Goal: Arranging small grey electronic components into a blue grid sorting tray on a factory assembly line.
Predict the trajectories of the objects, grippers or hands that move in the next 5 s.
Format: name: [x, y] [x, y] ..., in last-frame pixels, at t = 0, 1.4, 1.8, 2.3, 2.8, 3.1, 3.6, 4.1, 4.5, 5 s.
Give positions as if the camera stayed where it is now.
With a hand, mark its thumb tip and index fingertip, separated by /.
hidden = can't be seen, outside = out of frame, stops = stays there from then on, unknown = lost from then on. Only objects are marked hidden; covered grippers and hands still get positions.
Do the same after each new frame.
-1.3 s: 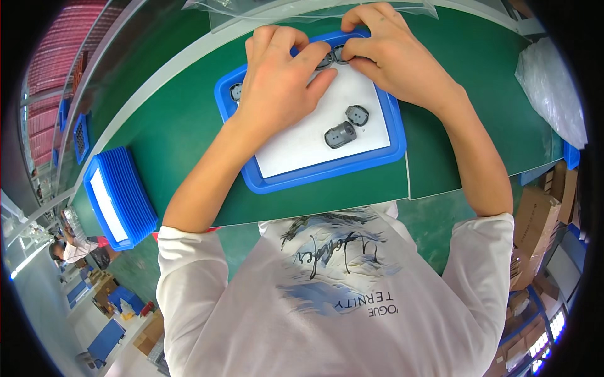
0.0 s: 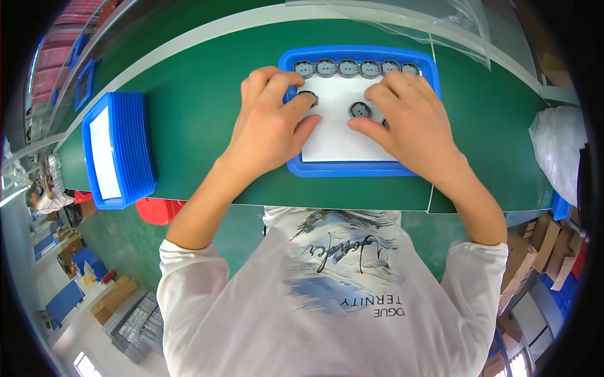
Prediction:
grey oval component: [360, 111] [331, 91] stops
grey oval component: [387, 123] [390, 122] [380, 112] [366, 100] [352, 89] stops
grey oval component: hidden hidden hidden [420, 28] [388, 105] [373, 95] stops
grey oval component: hidden hidden hidden hidden hidden hidden hidden outside [423, 111] [399, 92]
grey oval component: hidden hidden hidden hidden hidden hidden hidden [414, 0] [460, 128] [450, 111]
left hand: [307, 116]/[309, 104] [380, 138]/[385, 130] [375, 128]/[369, 119] [373, 112]/[366, 107] [346, 103]/[355, 95] [346, 101]/[356, 90] [358, 16]/[361, 2] outside [404, 122]/[417, 118] [396, 111]/[400, 104]
right hand: [361, 120]/[371, 106] [413, 72]/[405, 54] outside [425, 39]/[427, 34] [395, 117]/[397, 110] [381, 107]/[387, 102] [380, 21]/[376, 6] [405, 13]/[397, 1] [454, 134]/[458, 120] [449, 124]/[453, 116]

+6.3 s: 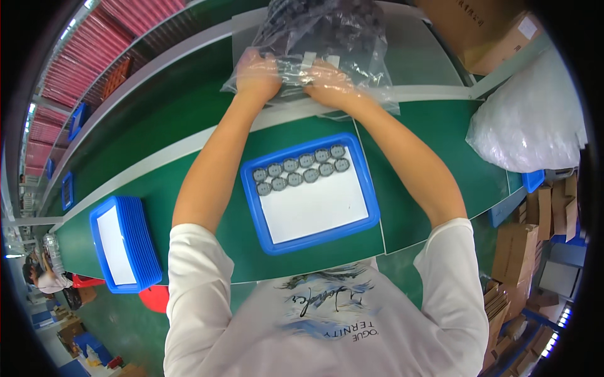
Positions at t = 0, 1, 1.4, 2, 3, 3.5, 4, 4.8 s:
grey oval component: hidden [200, 197] [244, 208] [270, 199] stops
grey oval component: hidden [400, 185] [348, 197] [283, 195] stops
grey oval component: hidden [298, 218] [298, 218] [298, 218] [286, 223] [282, 226] [307, 216] [301, 188]
grey oval component: hidden hidden hidden hidden [359, 133] [411, 142] [411, 141] [315, 183]
left hand: [270, 67]/[269, 57] [198, 199]/[194, 190] [239, 216]/[236, 200] [268, 208]/[271, 200] [287, 229]/[278, 218] [278, 235]/[277, 223] [302, 224]/[304, 212] [300, 197]/[306, 187]
right hand: [307, 88]/[299, 75] [405, 187]/[404, 181] [361, 202]/[360, 194] [295, 199]/[295, 196] [363, 125]/[352, 123] [412, 134]/[409, 128] [415, 148]/[416, 142] [324, 190]/[324, 185]

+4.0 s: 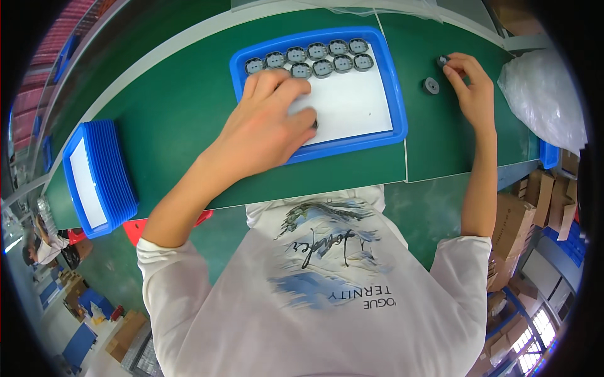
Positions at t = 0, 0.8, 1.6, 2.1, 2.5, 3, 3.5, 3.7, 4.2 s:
grey oval component: [312, 123] [306, 87] [301, 90] stops
grey oval component: [443, 61] [326, 83] stops
grey oval component: [431, 86] [431, 86] [433, 89] [431, 91] [372, 91] [371, 89] [361, 104] [359, 98] [349, 85]
left hand: [305, 134]/[308, 118] [305, 100]/[314, 86] [284, 104]/[291, 74] [303, 93]/[306, 70] [303, 97]/[309, 74] [321, 100]/[336, 87] [287, 101]/[300, 77] [263, 97]/[266, 74] [254, 94]/[252, 72]
right hand: [445, 71]/[447, 66] [335, 94]/[336, 88] [433, 100]/[431, 78] [430, 99]/[434, 86] [379, 107]/[376, 92] [373, 100]/[371, 84] [364, 123]/[366, 109] [361, 116]/[364, 102] [358, 99]/[358, 89]

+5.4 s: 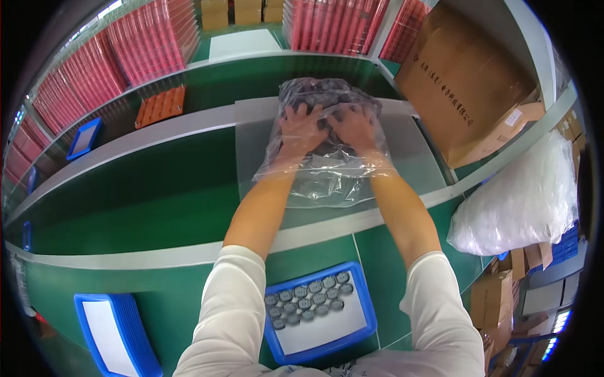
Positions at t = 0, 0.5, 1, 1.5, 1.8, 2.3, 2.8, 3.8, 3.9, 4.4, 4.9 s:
grey oval component: hidden hidden hidden [382, 281] [387, 277] [388, 282] [348, 295] hidden hidden [348, 290] [348, 290]
grey oval component: hidden hidden hidden hidden [203, 304] [201, 287] [201, 287] [193, 276] [204, 283] [396, 290] [321, 328]
grey oval component: hidden hidden hidden [209, 293] [201, 308] [198, 306] [185, 308] [216, 335] [213, 329] [226, 334] [282, 327]
grey oval component: hidden hidden hidden hidden hidden hidden [189, 302] [203, 325] stops
clear plastic bag of components: [326, 132] [325, 154] [326, 180] [330, 242] stops
left hand: [326, 134]/[319, 108] [322, 181]/[315, 148] [316, 186]/[316, 163] [215, 294]/[213, 279] [207, 310]/[201, 292] [203, 310]/[196, 300] [193, 302]/[185, 284] [210, 334]/[206, 327] [209, 332]/[205, 325] [232, 340]/[224, 330] [280, 335]/[284, 327]
right hand: [329, 122]/[341, 106] [336, 173]/[348, 150] [341, 176]/[339, 156] [387, 280]/[385, 274] [387, 282]/[389, 273] [390, 287]/[392, 282] [352, 301]/[352, 298] [202, 285]/[195, 274] [207, 291]/[200, 284] [398, 289]/[398, 280] [332, 329]/[328, 328]

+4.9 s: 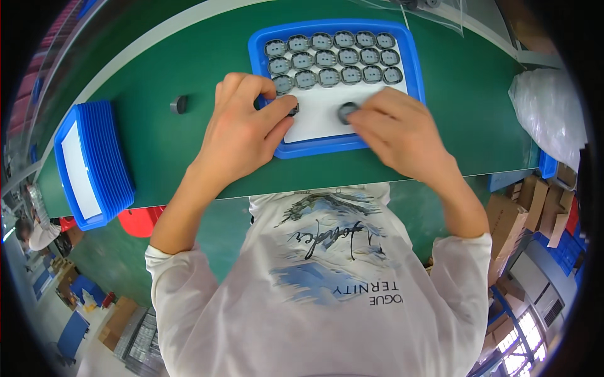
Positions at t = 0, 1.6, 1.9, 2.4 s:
grey oval component: [348, 113] [308, 98] stops
grey oval component: [178, 105] [212, 129] [243, 126] [296, 125]
grey oval component: hidden [435, 94] [438, 91] [321, 121]
left hand: [286, 121]/[292, 103] [218, 138]/[209, 123] [286, 142]/[298, 127] [289, 139]/[297, 125]
right hand: [363, 124]/[359, 117] [436, 101]/[442, 91] [437, 97]/[441, 91] [337, 135]/[334, 127]

